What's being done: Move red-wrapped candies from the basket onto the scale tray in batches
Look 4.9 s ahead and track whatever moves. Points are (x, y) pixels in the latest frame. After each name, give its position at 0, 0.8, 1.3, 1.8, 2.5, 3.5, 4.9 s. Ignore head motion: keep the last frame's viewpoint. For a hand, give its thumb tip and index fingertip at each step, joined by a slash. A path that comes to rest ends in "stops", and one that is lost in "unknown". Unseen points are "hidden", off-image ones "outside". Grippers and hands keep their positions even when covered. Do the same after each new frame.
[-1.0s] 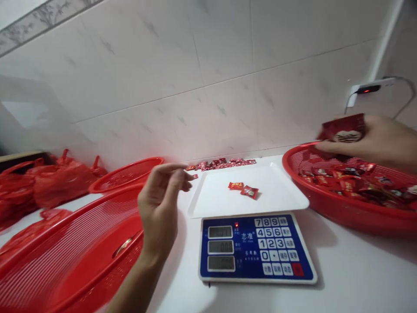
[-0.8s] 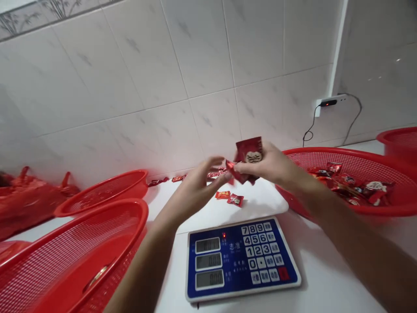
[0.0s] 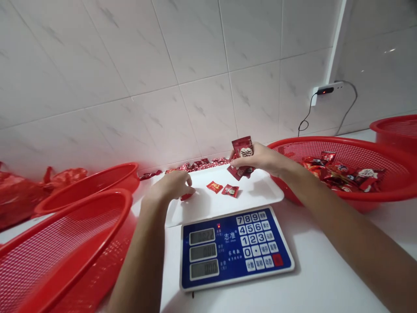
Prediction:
handful of red candy packets: (242, 156) (240, 157) (243, 157) (237, 162) (238, 176) (216, 196) (216, 196)
small bright red candy: (186, 196) (203, 192) (203, 192) (203, 192) (203, 192) hidden hidden
dark red candy packet: hidden (213, 168) (223, 185) (223, 185) (223, 185) hidden hidden
left hand: (195, 193)/(193, 191) (213, 170)/(210, 172) (214, 170)/(219, 167) (223, 166)/(227, 164) (224, 170)/(222, 161) (215, 171)/(213, 166) (217, 162)/(219, 161)
right hand: (229, 166)/(230, 161) (222, 164)/(228, 162) (227, 165)/(225, 163) (218, 168)/(219, 171) (223, 149)/(226, 173) (236, 147)/(231, 140) (233, 144)/(228, 135)

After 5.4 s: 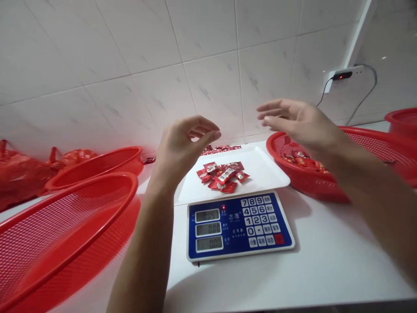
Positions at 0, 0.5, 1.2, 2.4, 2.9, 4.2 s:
handful of red candy packets: (223, 176) (223, 176) (223, 176) (223, 176) (223, 176) (217, 153)
red and black candy: hidden hidden (256, 141) (239, 130) (238, 124) (259, 104)
left hand: (220, 133)/(221, 133) (220, 131)/(217, 134) (249, 139)/(245, 140) (240, 137)/(235, 125) (236, 147)/(229, 107) (224, 150)/(229, 149)

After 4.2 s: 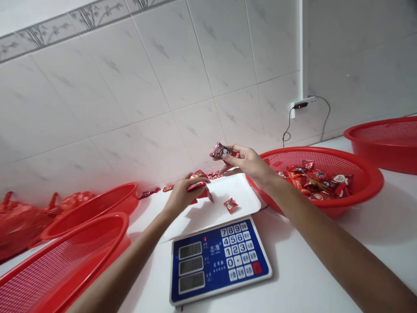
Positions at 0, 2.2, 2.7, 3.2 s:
red and black candy: (220, 151) (219, 159) (215, 176) (211, 190)
left hand: (203, 185)/(209, 183) (200, 204)/(204, 196) (161, 214)/(168, 210) (151, 233)/(152, 222)
right hand: (219, 155)/(215, 152) (217, 163)/(213, 160) (214, 179)/(212, 177) (212, 193)/(205, 188)

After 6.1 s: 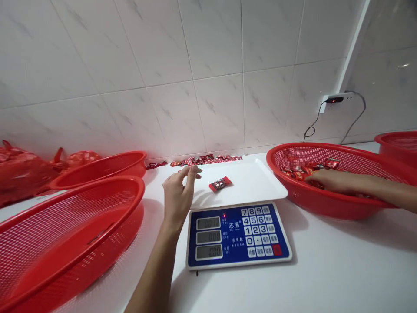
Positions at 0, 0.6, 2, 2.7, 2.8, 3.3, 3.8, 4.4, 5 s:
handful of red-wrapped candies: hidden (312, 134) (253, 146) (248, 147) (248, 147) (257, 138) (255, 142) (241, 151) (236, 153)
red patterned candy packet: hidden hidden (228, 162) (221, 174) stops
red and black candy: hidden hidden hidden (241, 152) (239, 154) (228, 140) (230, 176) (232, 192) (232, 192)
left hand: (196, 167)/(202, 175) (198, 167)/(201, 172) (220, 165)/(215, 174) (241, 164)/(236, 166) (245, 170)/(242, 171) (221, 147)/(220, 159) (220, 173)/(217, 179) (238, 150)/(231, 149) (227, 149)/(221, 159)
right hand: (321, 184)/(320, 188) (303, 136)/(303, 129) (249, 140)/(259, 133) (242, 142)/(249, 134) (241, 142)/(248, 133) (249, 136)/(257, 128) (252, 139)/(259, 132) (233, 146)/(235, 142) (230, 151)/(233, 141)

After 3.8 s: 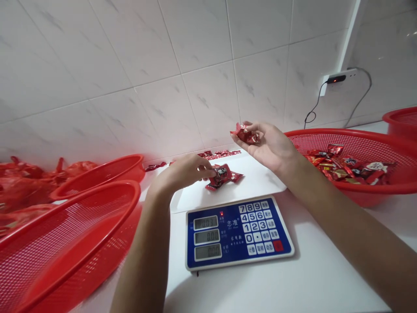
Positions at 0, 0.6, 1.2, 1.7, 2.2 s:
handful of red-wrapped candies: (246, 134) (231, 145) (226, 148) (229, 140) (225, 143)
red and black candy: (222, 173) (225, 190) stops
left hand: (213, 170)/(210, 177) (226, 144)/(221, 144) (217, 145)/(212, 156) (218, 143)/(216, 149) (226, 145)/(222, 149)
right hand: (243, 131)/(250, 122) (222, 140)/(224, 136) (219, 146)/(223, 135) (227, 138)/(229, 130) (221, 141)/(224, 134)

